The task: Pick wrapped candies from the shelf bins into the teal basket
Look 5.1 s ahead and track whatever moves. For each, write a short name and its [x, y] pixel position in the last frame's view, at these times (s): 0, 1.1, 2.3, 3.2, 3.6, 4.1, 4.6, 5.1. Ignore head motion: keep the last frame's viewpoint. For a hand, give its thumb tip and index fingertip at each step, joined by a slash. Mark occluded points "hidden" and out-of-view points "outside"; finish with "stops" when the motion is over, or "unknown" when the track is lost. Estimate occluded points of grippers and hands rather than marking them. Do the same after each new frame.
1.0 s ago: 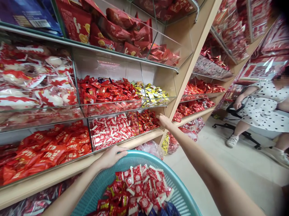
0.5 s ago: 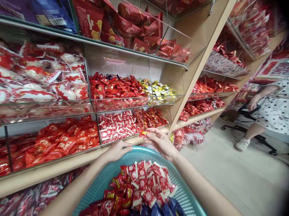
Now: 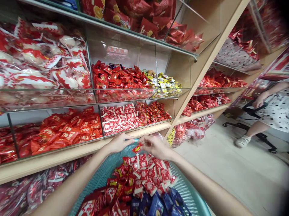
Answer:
teal plastic basket: [139, 182] [140, 174] [138, 183] [141, 176] [141, 172] stops
right hand: [140, 149]/[139, 145] [161, 117]/[160, 117] [138, 153]/[138, 152] [162, 115]/[161, 116] [155, 118]/[157, 115] [162, 115]/[163, 112] [159, 120]/[162, 115] [161, 115]/[163, 116]

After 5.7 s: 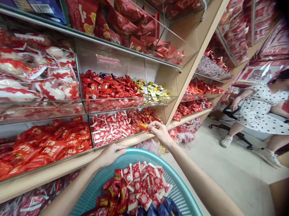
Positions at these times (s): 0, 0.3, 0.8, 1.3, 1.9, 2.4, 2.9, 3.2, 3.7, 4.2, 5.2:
teal plastic basket: [135, 187] [134, 196] [133, 196] [135, 191] [133, 185] [132, 185] [132, 185] [132, 186] [133, 186] [133, 187] [133, 200]
red and yellow wrapped candy: [143, 126] [127, 155] hidden hidden hidden hidden hidden hidden hidden hidden hidden
red and yellow wrapped candy: hidden hidden hidden hidden hidden hidden hidden hidden hidden [144, 123] [107, 188]
right hand: [148, 127]/[149, 127] [133, 150]/[133, 148] [118, 167]/[120, 167] [140, 128]/[141, 132] [149, 126]/[147, 126] [140, 125]/[143, 129] [139, 126]/[142, 129] [141, 129]/[142, 130] [145, 120]/[147, 124] [147, 118]/[148, 123] [113, 183]/[113, 180]

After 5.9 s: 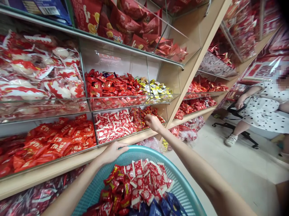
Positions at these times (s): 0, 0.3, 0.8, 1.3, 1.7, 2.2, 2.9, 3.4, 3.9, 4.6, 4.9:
teal plastic basket: [136, 185] [136, 184] [137, 183] [138, 187] [136, 194] [136, 192] [136, 189] [138, 181] stops
red and yellow wrapped candy: hidden hidden hidden [149, 129] [127, 167] [112, 176] [133, 139] hidden hidden hidden hidden
right hand: [147, 122]/[144, 120] [142, 123]/[140, 119] [144, 119]/[143, 118] [155, 129]/[155, 130] [133, 162]/[135, 163] [116, 173]/[121, 174] [140, 139]/[140, 140] [141, 105]/[141, 106] [144, 128]/[143, 126] [144, 129]/[142, 127] [144, 129]/[142, 124]

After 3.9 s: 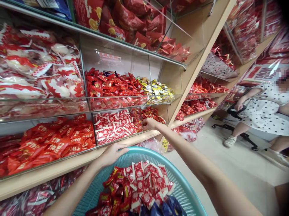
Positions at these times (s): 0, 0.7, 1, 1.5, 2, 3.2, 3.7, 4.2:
right hand: [144, 128]/[144, 127] [144, 130]/[142, 128] [144, 130]/[142, 125] [145, 126]/[145, 124] [147, 121]/[150, 123] [147, 110]/[147, 110] [148, 107]/[147, 108] [138, 104]/[137, 104]

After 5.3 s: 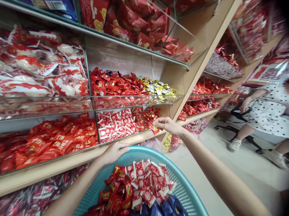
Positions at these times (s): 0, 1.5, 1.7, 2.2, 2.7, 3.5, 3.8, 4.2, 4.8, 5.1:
right hand: [153, 125]/[153, 128] [145, 124]/[144, 123] [144, 126]/[142, 125] [143, 126]/[143, 125] [146, 114]/[145, 118] [144, 124]/[143, 120] [145, 125]/[142, 121] [142, 119]/[141, 119] [148, 123]/[147, 118] [149, 123]/[149, 121]

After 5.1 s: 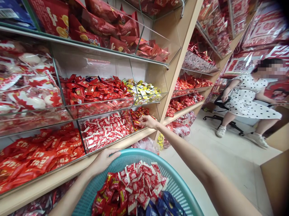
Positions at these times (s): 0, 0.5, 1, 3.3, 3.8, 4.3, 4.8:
teal plastic basket: [132, 187] [132, 186] [132, 185] [131, 196] [132, 188] stops
red and yellow wrapped candy: [137, 123] hidden hidden [107, 180] hidden hidden hidden
right hand: [139, 125]/[139, 122] [138, 122]/[135, 122] [135, 122]/[135, 121] [121, 186]/[106, 193] [140, 120]/[140, 120] [141, 117]/[143, 121] [143, 116]/[143, 118]

